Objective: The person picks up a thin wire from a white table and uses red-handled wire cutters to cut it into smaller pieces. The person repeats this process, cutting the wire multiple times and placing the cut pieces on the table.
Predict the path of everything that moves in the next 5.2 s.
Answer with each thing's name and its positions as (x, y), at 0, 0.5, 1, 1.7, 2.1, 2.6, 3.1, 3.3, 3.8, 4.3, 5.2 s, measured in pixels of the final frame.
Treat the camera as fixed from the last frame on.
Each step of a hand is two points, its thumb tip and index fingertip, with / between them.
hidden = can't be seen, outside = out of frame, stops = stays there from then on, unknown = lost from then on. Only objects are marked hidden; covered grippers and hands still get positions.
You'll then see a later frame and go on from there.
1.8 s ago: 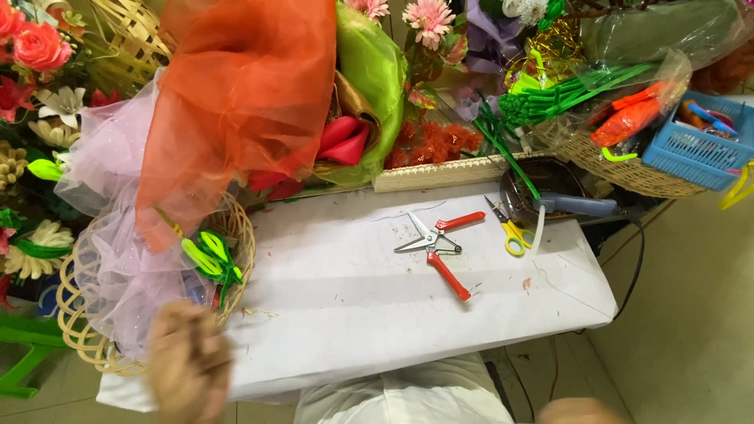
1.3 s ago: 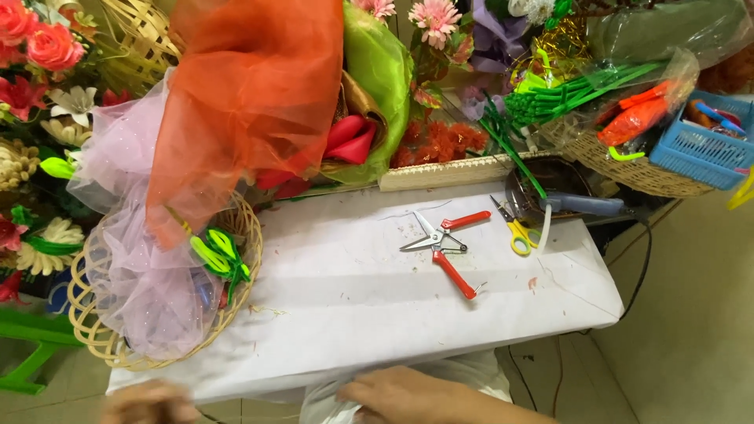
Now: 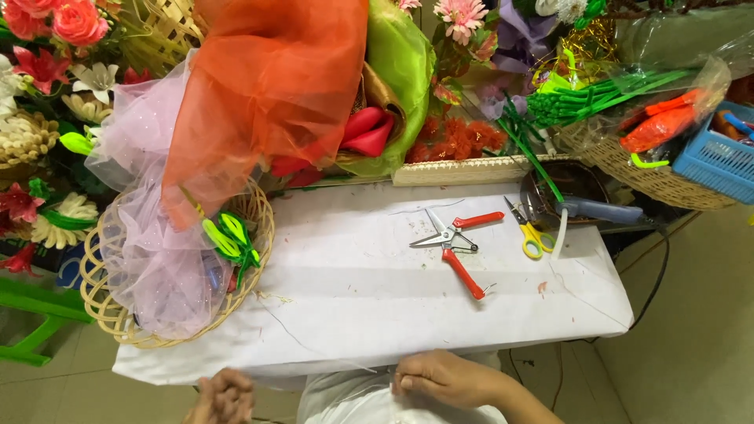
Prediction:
long thin wire: (336, 359) (384, 315) (382, 298) (377, 301) (379, 306) (373, 304) (366, 308) (369, 313) (370, 311) (395, 317) (390, 290)
right hand: (401, 380)/(399, 396) (427, 347)/(415, 358) (427, 336)/(413, 344) (434, 343)/(420, 341) (441, 348)/(426, 344) (440, 360)/(422, 352) (460, 255)/(449, 252) (446, 221)/(439, 215) (430, 243)/(443, 216) (429, 244)/(426, 229) (405, 311)/(391, 319)

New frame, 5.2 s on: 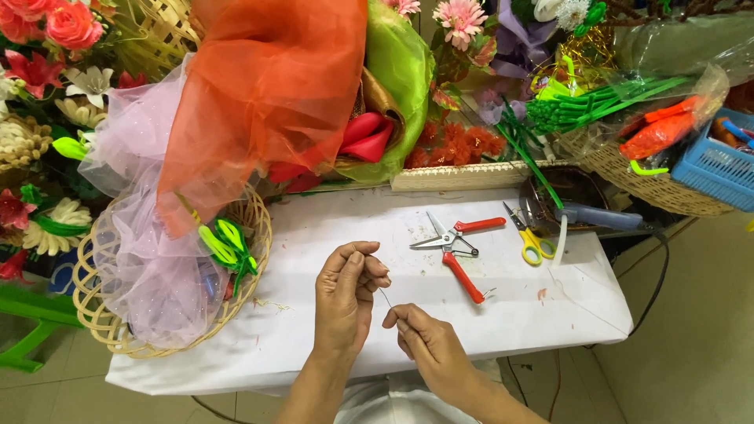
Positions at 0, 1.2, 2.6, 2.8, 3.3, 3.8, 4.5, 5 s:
long thin wire: (388, 300) (385, 288) (388, 281) (397, 277) (406, 284) (411, 284) (416, 292) (411, 292)
left hand: (360, 255)/(375, 248) (349, 240)/(370, 243) (341, 215)/(349, 218) (364, 231)/(368, 227) (378, 250)/(389, 251) (383, 251)/(392, 252) (388, 259)/(401, 270) (379, 251)/(388, 263)
right hand: (403, 322)/(388, 330) (403, 310)/(382, 308) (412, 309)/(395, 319) (417, 301)/(401, 307) (422, 308)/(406, 306) (423, 302)/(411, 309) (424, 307)/(413, 315) (423, 310)/(412, 320)

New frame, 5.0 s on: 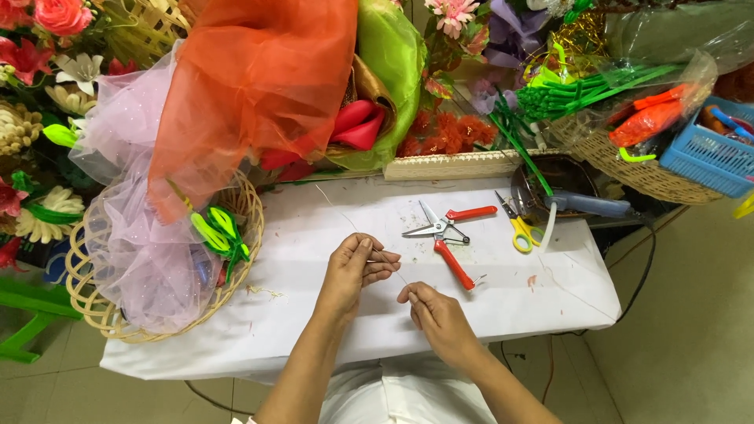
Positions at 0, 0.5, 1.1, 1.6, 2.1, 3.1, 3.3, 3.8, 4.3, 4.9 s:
red-handled wire cutters: (444, 228) (444, 228) (444, 228) (444, 228) (444, 228) (444, 228) (444, 228) (444, 228) (452, 237) (412, 308)
long thin wire: (402, 278) (407, 276) (406, 271) (403, 261) (392, 257) (406, 262) (409, 267) (396, 262) (388, 259) (395, 251)
left hand: (370, 238)/(379, 249) (375, 245)/(386, 254) (384, 249)/(390, 255) (371, 226)/(376, 231) (339, 204)/(347, 212) (372, 223)/(378, 229) (393, 244)/(399, 251) (368, 235)/(375, 239) (359, 234)/(366, 237) (373, 233)/(376, 235)
right hand: (413, 295)/(402, 305) (417, 294)/(406, 304) (417, 287)/(406, 297) (418, 281)/(407, 288) (422, 289)/(411, 299) (423, 287)/(408, 297) (421, 282)/(407, 293) (435, 259)/(447, 224) (450, 262)/(462, 219) (409, 324)/(390, 320)

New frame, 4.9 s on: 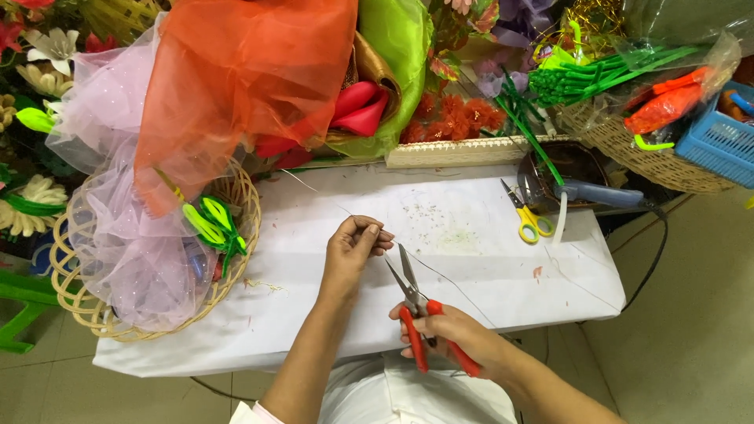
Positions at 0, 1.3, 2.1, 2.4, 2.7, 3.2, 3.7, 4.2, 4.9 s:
red-handled wire cutters: (417, 305) (399, 276) (406, 262) (405, 265) stops
long thin wire: (398, 245) (409, 251) (417, 244) (418, 248) (417, 250) (416, 253) stops
right hand: (414, 322)/(394, 317) (390, 279)/(376, 289) (396, 268)/(382, 278) (398, 270)/(380, 278) (399, 268)/(380, 274) (391, 277)/(376, 283) (393, 273)/(380, 280) (390, 282)/(383, 284) (389, 290)/(384, 288)

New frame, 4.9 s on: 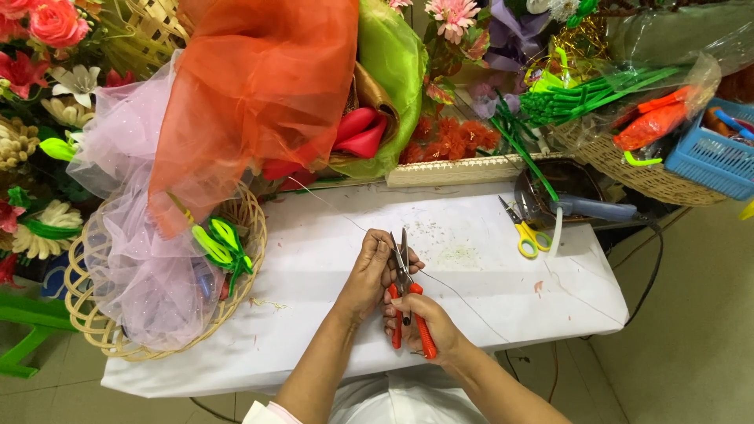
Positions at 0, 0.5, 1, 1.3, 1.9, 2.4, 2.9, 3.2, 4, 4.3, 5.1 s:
red-handled wire cutters: (405, 281) (408, 281) (410, 324) (466, 311) (475, 308) (462, 301) (474, 309) (465, 311) (435, 306) (444, 286) (445, 231)
long thin wire: (419, 270) (426, 272) (464, 288) (441, 274) (461, 278) (445, 268) (459, 277) (447, 278) (413, 280) (417, 295) (406, 285)
short thin wire piece: hidden hidden (327, 203) (338, 208) (342, 238) (353, 227) (334, 237) (323, 242) (335, 231) stops
left hand: (385, 244)/(392, 249) (390, 247)/(396, 251) (368, 235)/(373, 236) (371, 237)/(374, 241) (378, 260)/(386, 264) (378, 254)/(380, 246) (365, 292)/(363, 286) (365, 266)/(361, 264) (412, 273)/(425, 269) (384, 259)/(393, 265) (362, 240)/(372, 246)
right hand: (392, 304)/(387, 302) (391, 298)/(397, 301) (407, 342)/(391, 349) (452, 345)/(448, 310) (466, 337)/(472, 317) (453, 328)/(457, 309) (464, 335)/(466, 315) (457, 340)/(459, 320) (428, 337)/(429, 313) (435, 315)/(428, 285) (422, 249)/(453, 210)

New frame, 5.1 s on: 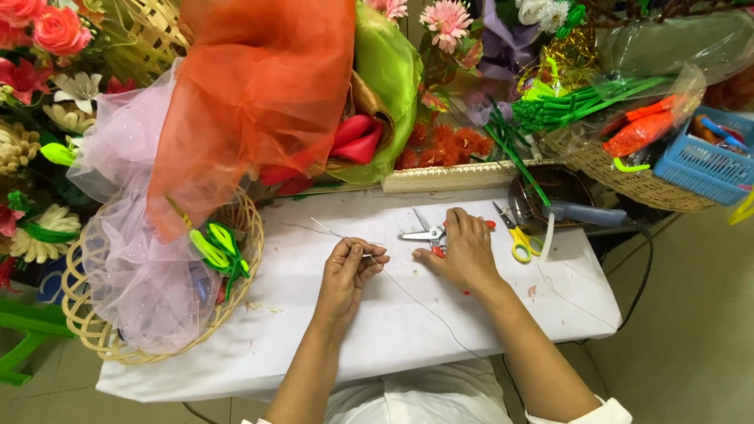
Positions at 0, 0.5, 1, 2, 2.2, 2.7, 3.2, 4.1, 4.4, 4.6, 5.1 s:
left hand: (358, 244)/(368, 250) (355, 246)/(365, 250) (339, 241)/(351, 247) (340, 242)/(350, 246) (341, 242)/(352, 246) (340, 242)/(350, 248) (361, 249)/(371, 257) (325, 241)/(328, 229) (327, 240)/(331, 226) (347, 247)/(351, 230) (374, 260)/(380, 257)
right hand: (417, 253)/(448, 214) (416, 300)/(406, 297) (422, 308)/(412, 314) (427, 312)/(416, 321) stops

